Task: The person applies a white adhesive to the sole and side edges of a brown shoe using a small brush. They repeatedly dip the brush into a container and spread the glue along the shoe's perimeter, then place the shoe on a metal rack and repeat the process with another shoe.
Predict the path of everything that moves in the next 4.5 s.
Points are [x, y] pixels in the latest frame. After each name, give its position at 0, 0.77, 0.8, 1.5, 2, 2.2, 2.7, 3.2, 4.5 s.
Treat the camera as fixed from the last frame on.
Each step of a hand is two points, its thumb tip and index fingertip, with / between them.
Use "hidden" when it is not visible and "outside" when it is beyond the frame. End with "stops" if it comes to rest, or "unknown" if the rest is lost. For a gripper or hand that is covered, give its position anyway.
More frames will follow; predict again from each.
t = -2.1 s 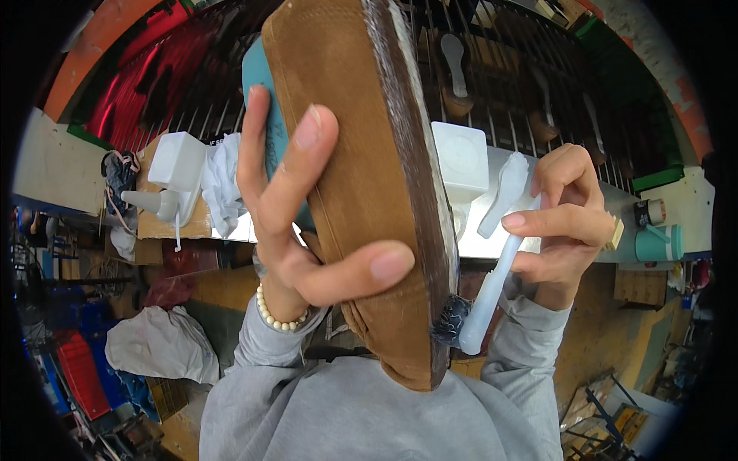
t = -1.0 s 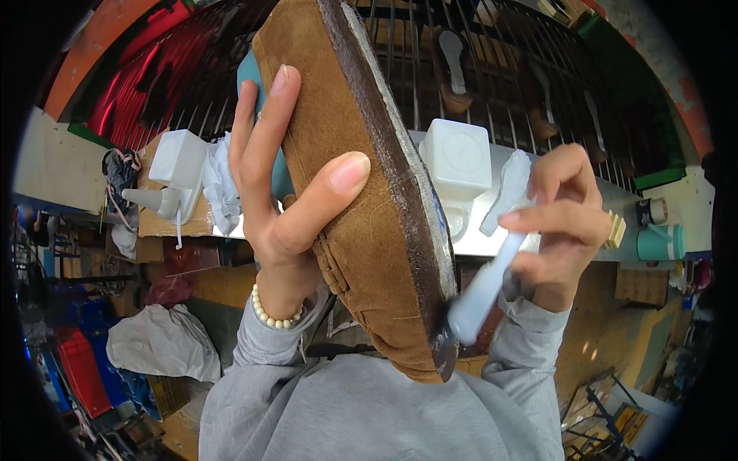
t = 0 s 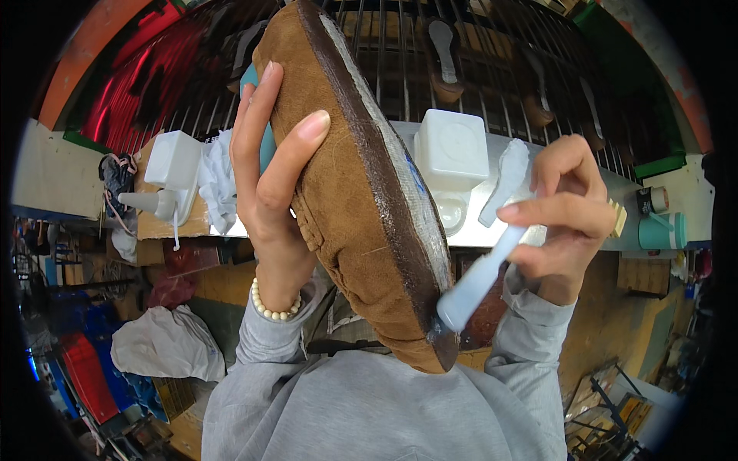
brown suede shoe on teal last: [354, 190] [352, 200] [352, 200] [173, 187] [316, 199] [320, 198] [341, 205] [357, 221] [340, 252]
small white brush with black bristles: [488, 267] [487, 275] [487, 281] [467, 216] [467, 274] [438, 278] [456, 260] [467, 280] [405, 207]
left hand: [363, 170]/[317, 118] [356, 178]/[290, 115] [357, 179]/[294, 116] [234, 214]/[210, 120] [309, 178]/[245, 130] [329, 162]/[244, 118] [349, 165]/[270, 124] [369, 185]/[294, 118] [350, 298]/[345, 212]
right hand: [482, 263]/[506, 211] [481, 263]/[510, 209] [481, 266]/[511, 210] [478, 224]/[486, 216] [470, 286]/[481, 240] [434, 290]/[457, 228] [439, 269]/[468, 198] [440, 291]/[466, 215] [427, 223]/[420, 180]

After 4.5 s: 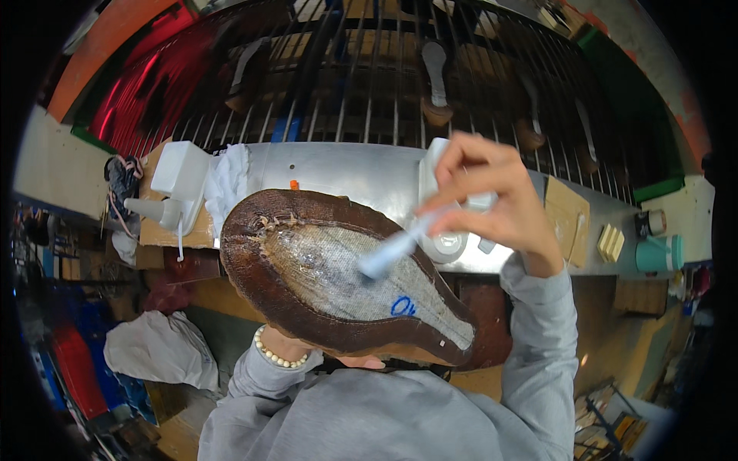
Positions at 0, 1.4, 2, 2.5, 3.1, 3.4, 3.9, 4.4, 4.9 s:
brown suede shoe on teal last: [344, 277] [239, 257] [231, 261] [288, 171] [344, 179] [371, 197] [350, 212] [329, 210] [326, 211]
small white brush with black bristles: [409, 239] [531, 209] [549, 229] [481, 321] [515, 130] [489, 51] [436, 120] [379, 289] [365, 298]
white sole-shaped filler pad: [509, 205] [509, 205] [541, 222] [479, 294] [364, 243] [388, 222] [352, 199] [319, 200] [318, 199]
left hand: [352, 320]/[351, 238] [154, 252]/[252, 155] [144, 259]/[240, 155] [200, 171]/[215, 141] [251, 172]/[324, 136] [279, 188]/[348, 148] [273, 180]/[337, 153] [266, 175]/[316, 159] [259, 179]/[312, 161]
right hand: [429, 254]/[425, 213] [512, 216]/[514, 207] [520, 255]/[529, 249] [468, 329]/[460, 317] [378, 195]/[397, 158] [382, 143]/[428, 103] [366, 241]/[430, 151] [384, 286]/[373, 260] [375, 282]/[368, 260]

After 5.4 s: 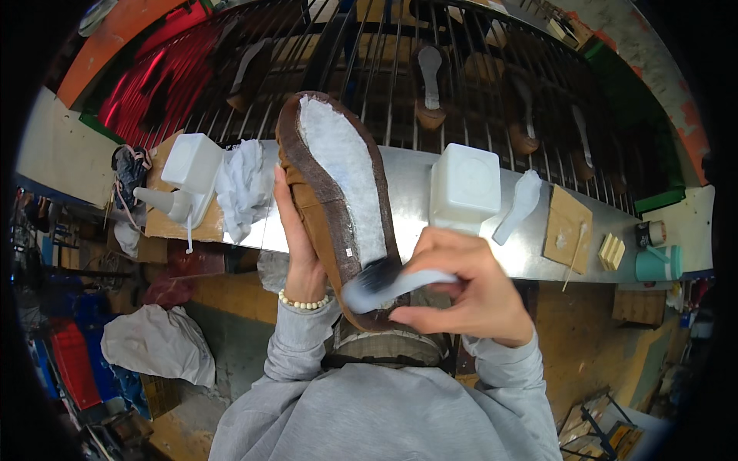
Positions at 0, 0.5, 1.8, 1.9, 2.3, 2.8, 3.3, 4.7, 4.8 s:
brown suede shoe on teal last: [340, 207] [340, 226] [383, 221] [399, 226] [384, 219] [322, 166] [320, 77] hidden hidden
small white brush with black bristles: [398, 285] [476, 231] [454, 220] [487, 134] [491, 158] [548, 230] [545, 209] [521, 237] [489, 245]
white sole-shaped filler pad: [352, 184] [341, 209] [404, 223] [417, 234] [401, 221] [320, 140] [323, 71] hidden hidden
brown suede shoe on teal last: [430, 86] [430, 86] [430, 86] [430, 86] [430, 86] [430, 86] [430, 86] [377, 103] [375, 137]
left hand: [270, 177]/[323, 156] [289, 192]/[332, 181] [293, 215]/[338, 200] [299, 217]/[344, 204] [291, 195]/[337, 177] [331, 152]/[353, 143] [287, 94]/[306, 101] [296, 109]/[378, 92] [311, 138]/[380, 122]
right hand: [394, 315]/[386, 285] [469, 265]/[480, 237] [479, 219]/[495, 187] [503, 169]/[527, 132] [506, 183]/[528, 155] [533, 235]/[541, 227] [533, 218]/[540, 212] [526, 250]/[532, 242] [509, 256]/[516, 245]

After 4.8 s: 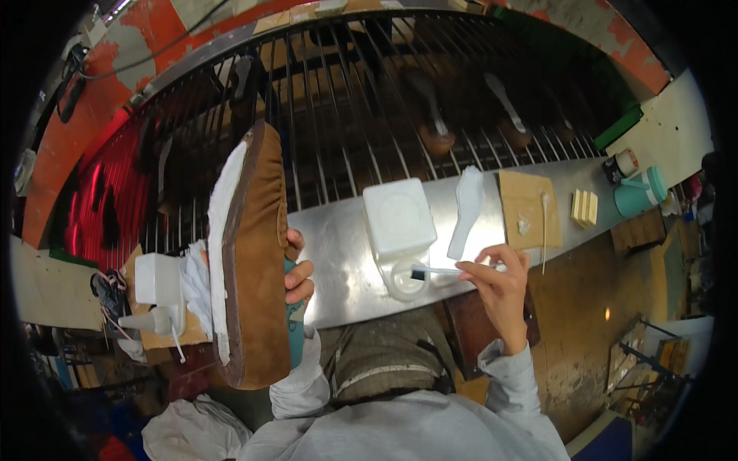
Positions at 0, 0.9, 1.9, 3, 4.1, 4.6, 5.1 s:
small white brush with black bristles: [441, 271] [440, 280] [380, 364] [436, 284] [354, 265] [386, 209] [410, 345]
brown suede shoe on teal last: [254, 259] [244, 331] [310, 308] [242, 340] [330, 298] [348, 307] [341, 300]
left hand: [223, 255]/[275, 216] [190, 330]/[201, 266] [230, 311]/[279, 261] [202, 369]/[219, 280] [369, 419]/[325, 304] [377, 431]/[342, 328] [374, 437]/[308, 299]
right hand: [465, 274]/[468, 261] [459, 277]/[460, 270] [395, 362]/[386, 339] [455, 283]/[459, 275] [371, 286]/[382, 239] [392, 240]/[408, 188] [401, 344]/[403, 285]

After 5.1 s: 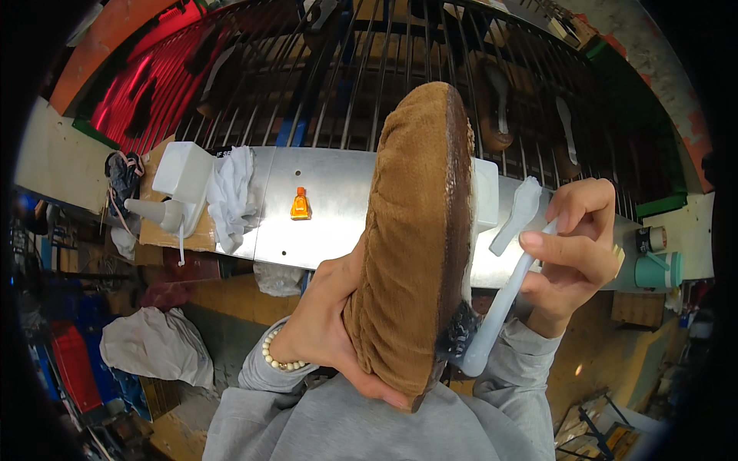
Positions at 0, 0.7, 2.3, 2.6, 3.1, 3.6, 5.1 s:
small white brush with black bristles: [502, 302] [489, 310] [466, 310] [449, 274] [471, 327] [409, 314] [434, 315]
brown suede shoe on teal last: [415, 242] [403, 247] [331, 250] [343, 261] [347, 281] [340, 320] [384, 345]
left hand: [395, 403]/[397, 225] [401, 396]/[393, 193] [264, 249]/[300, 183] [288, 270]/[300, 179] [258, 214]/[329, 196] [340, 249]/[391, 244] [343, 336]/[418, 279]
right hand: [485, 301]/[521, 236] [480, 301]/[511, 244] [472, 313]/[486, 271] [460, 284]/[477, 234] [466, 322]/[478, 274] [416, 324]/[401, 264] [445, 307]/[436, 274]

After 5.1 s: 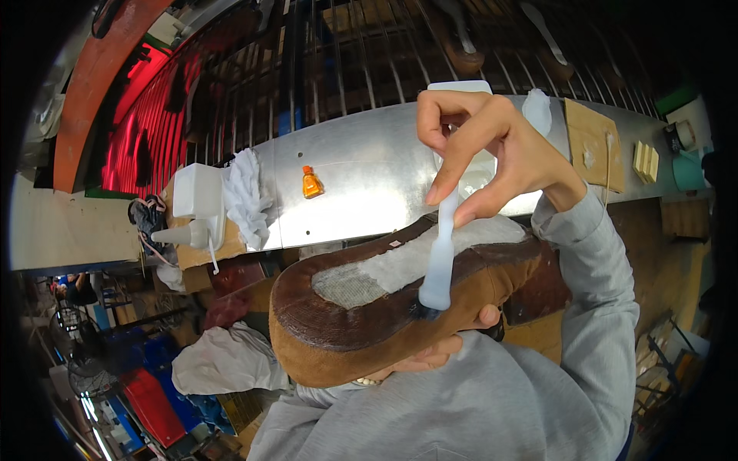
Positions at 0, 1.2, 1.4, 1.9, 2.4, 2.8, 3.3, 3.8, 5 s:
small white brush with black bristles: [442, 248] [498, 189] [498, 191] [506, 200] [460, 98] [548, 2] [553, 187] [534, 248] [540, 253]
brown suede shoe on teal last: [398, 294] [170, 178] [154, 201] [298, 156] [343, 151] [386, 163] [401, 155] [349, 158] [330, 166]
left hand: [346, 290]/[424, 216] [147, 358]/[113, 210] [162, 294]/[137, 163] [309, 192]/[261, 192] [408, 235]/[358, 289] [431, 234]/[414, 336] [434, 239]/[419, 331] [420, 230]/[374, 305] [399, 209]/[335, 244]
right hand: [453, 237]/[430, 200] [510, 194]/[518, 183] [514, 197]/[523, 190] [512, 206]/[527, 164] [472, 130]/[512, 43] [558, 43]/[578, 7] [543, 177]/[570, 67] [528, 237]/[543, 148] [541, 241]/[568, 166]

